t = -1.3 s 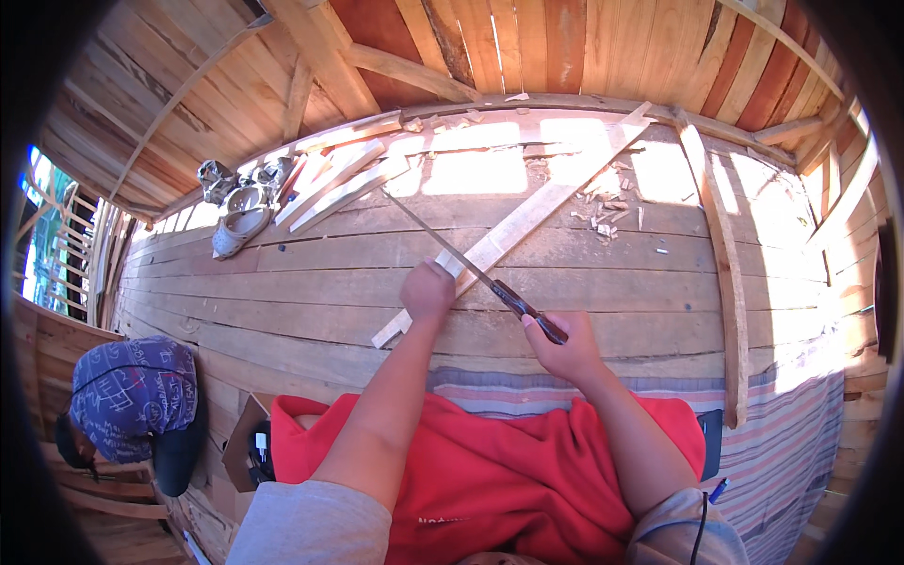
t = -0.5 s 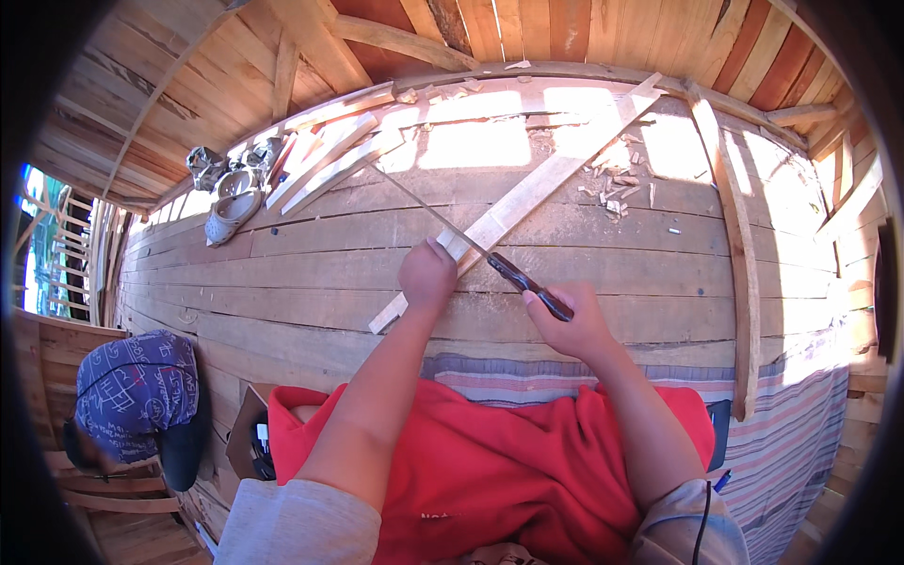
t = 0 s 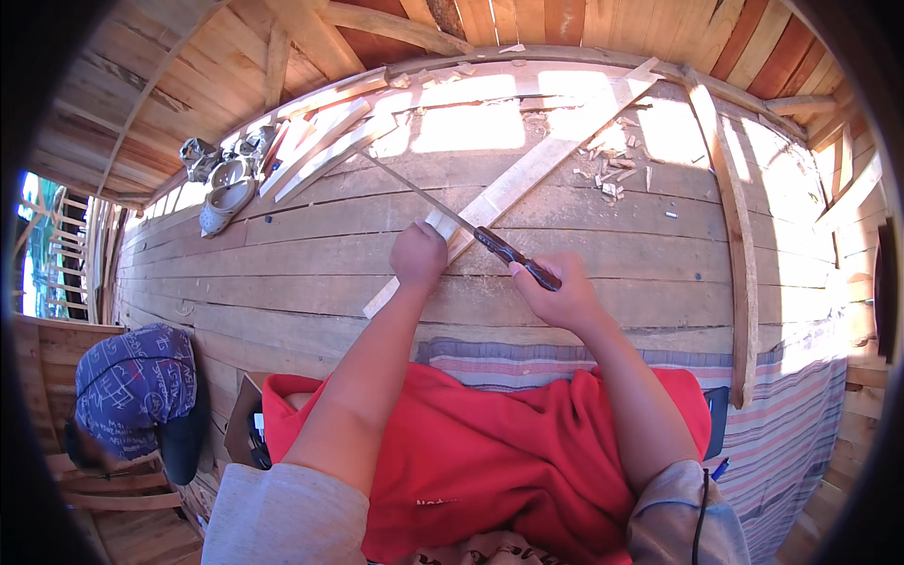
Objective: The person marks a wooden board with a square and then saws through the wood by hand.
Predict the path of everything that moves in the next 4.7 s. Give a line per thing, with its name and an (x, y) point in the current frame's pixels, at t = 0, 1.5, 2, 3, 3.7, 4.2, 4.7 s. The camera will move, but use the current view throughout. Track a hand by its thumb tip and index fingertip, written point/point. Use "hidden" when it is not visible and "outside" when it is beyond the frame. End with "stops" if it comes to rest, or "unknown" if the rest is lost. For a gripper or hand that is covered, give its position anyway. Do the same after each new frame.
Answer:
hand saw with dark brown handle: (469, 229) (518, 257) (527, 250) (469, 250) (517, 264) stops
short pale wood block: (438, 229) (432, 228) (430, 222) (421, 248) stops
left hand: (420, 221)/(423, 239) (418, 222)/(421, 238) (426, 218)/(416, 227) (450, 259)/(408, 253) stops
right hand: (521, 274)/(544, 301) (575, 295)/(596, 325) (581, 261)/(595, 294) (529, 271)/(557, 295) (580, 272)/(607, 300) (579, 268)/(601, 289) (586, 289)/(616, 306)

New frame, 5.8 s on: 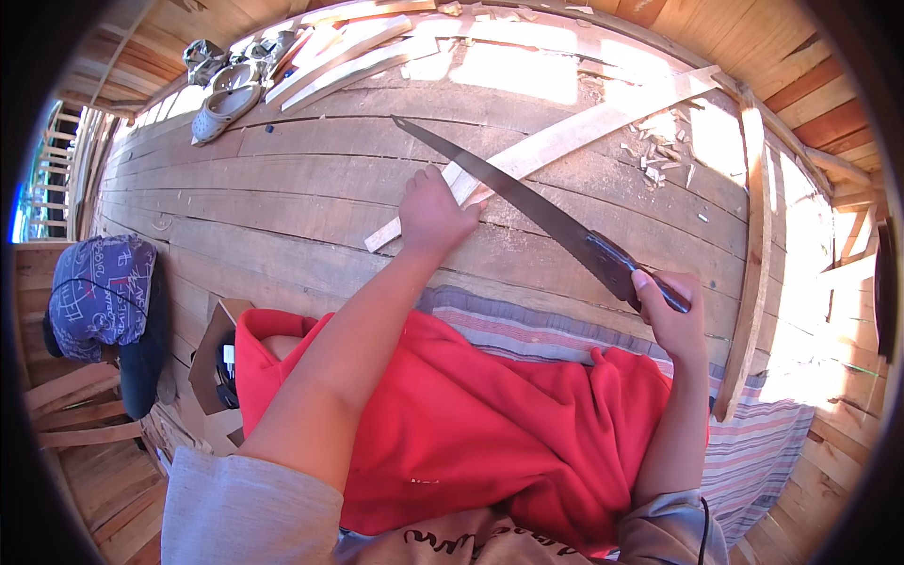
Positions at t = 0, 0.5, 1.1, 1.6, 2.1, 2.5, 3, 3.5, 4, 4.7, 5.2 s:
hand saw with dark brown handle: (558, 226) (540, 212) (517, 199) (550, 180) (522, 186) (537, 169) (514, 191) (503, 186) (499, 182) (562, 224) (548, 212)
right hand: (620, 269)/(638, 304) (596, 251)/(608, 288) (574, 233)/(591, 277) (613, 198)/(625, 240) (580, 213)/(580, 253) (580, 218)/(595, 258) (565, 231)/(581, 268) (553, 235)/(575, 271) (558, 237)/(574, 273) (636, 276)/(643, 313) (616, 257)/(624, 295)

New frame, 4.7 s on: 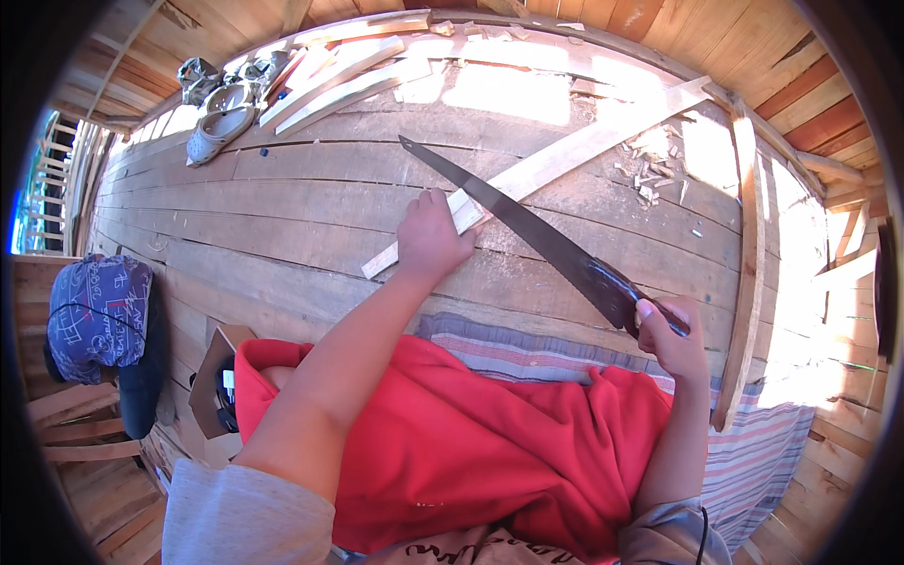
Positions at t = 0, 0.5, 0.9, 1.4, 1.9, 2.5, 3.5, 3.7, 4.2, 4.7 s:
hand saw with dark brown handle: (557, 250) (543, 238) (505, 210) (511, 217) (535, 234) (531, 230) (557, 253) (577, 257) (546, 239) (540, 237)
right hand: (631, 299)/(638, 334) (611, 281)/(619, 318) (558, 255)/(571, 287) (570, 262)/(582, 297) (607, 267)/(615, 310) (588, 274)/(598, 316) (623, 315)/(655, 339) (637, 324)/(669, 336) (614, 314)/(634, 324) (603, 316)/(622, 324)

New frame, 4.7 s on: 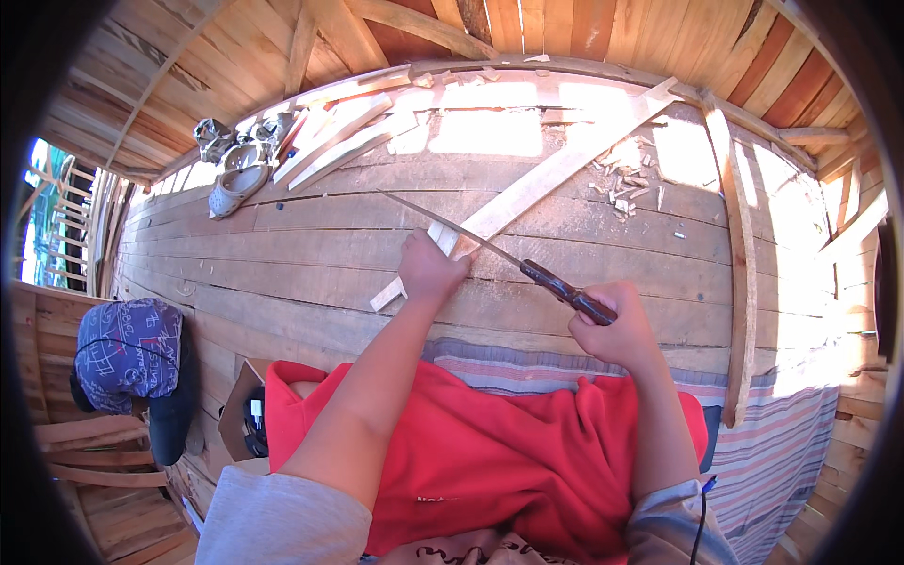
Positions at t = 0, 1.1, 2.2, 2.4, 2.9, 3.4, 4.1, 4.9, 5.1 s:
hand saw with dark brown handle: (511, 260) (597, 226) (615, 226) (635, 214) (570, 218) (578, 246) (589, 236) (560, 211) (591, 242)
short pale wood block: (441, 240) (434, 232) (488, 183) (516, 194) (502, 192) stops
left hand: (469, 255)/(428, 243) (446, 246)/(423, 231) (488, 204)/(489, 181) (521, 217)/(512, 188) (520, 218)/(480, 190) (516, 213)/(487, 196) stops
right hand: (579, 323)/(597, 328) (628, 281)/(644, 293) (640, 274)/(651, 287) (649, 274)/(660, 290) (591, 275)/(604, 286) (605, 306)/(619, 314) (634, 296)/(647, 304) (594, 278)/(609, 285) (633, 304)/(645, 312)

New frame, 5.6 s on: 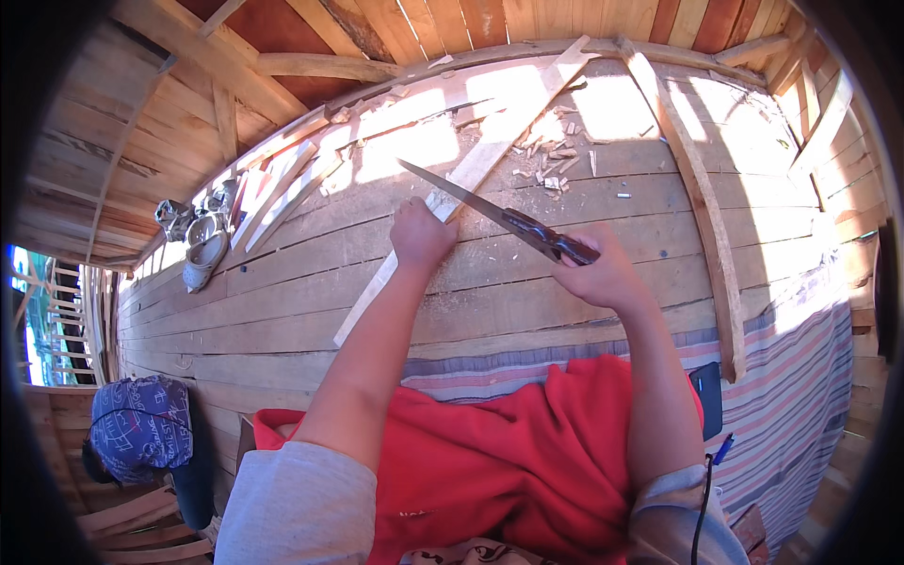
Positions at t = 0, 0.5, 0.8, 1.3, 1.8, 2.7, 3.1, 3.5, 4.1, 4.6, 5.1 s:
hand saw with dark brown handle: (503, 219) (508, 217) (490, 212) (487, 209) (505, 215) (510, 220) (525, 221) (530, 226) (520, 207) (511, 208) (491, 206)
right hand: (554, 267)/(572, 269) (561, 263)/(580, 269) (537, 266)/(554, 269) (528, 264)/(547, 267) (543, 273)/(557, 275) (560, 266)/(578, 271) (589, 271)/(607, 271) (605, 271)/(617, 271) (562, 241)/(580, 245) (561, 250)/(577, 255) (544, 260)/(565, 263)

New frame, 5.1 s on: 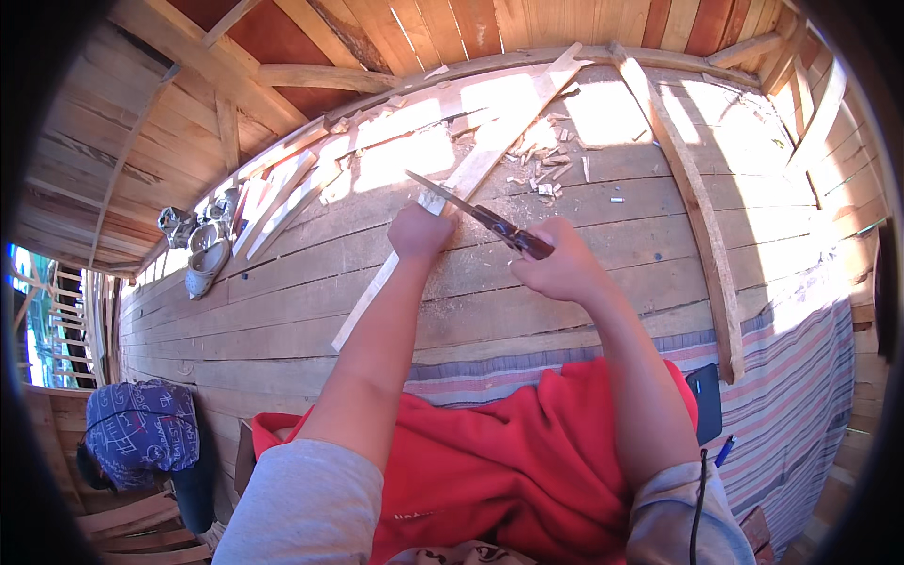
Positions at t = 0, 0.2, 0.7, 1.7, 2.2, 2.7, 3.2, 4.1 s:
hand saw with dark brown handle: (477, 213) (493, 233) (502, 238) (534, 228) (490, 213) (479, 214) (481, 245) (439, 272)
short pale wood block: (431, 205) (422, 211) (423, 211) (427, 209) (424, 204) (419, 206) (409, 239) (364, 260)
left hand: (454, 218)/(418, 218) (447, 222)/(411, 220) (448, 220)/(412, 217) (452, 219)/(413, 217) (450, 218)/(411, 216) (448, 219)/(408, 217) (430, 247)/(396, 235) (423, 329)/(419, 312)
right hand: (531, 264)/(552, 267) (551, 285)/(568, 284) (560, 283)/(580, 286) (597, 275)/(616, 278) (560, 268)/(580, 270) (536, 262)/(556, 265) (551, 282)/(569, 285) (523, 255)/(510, 286)

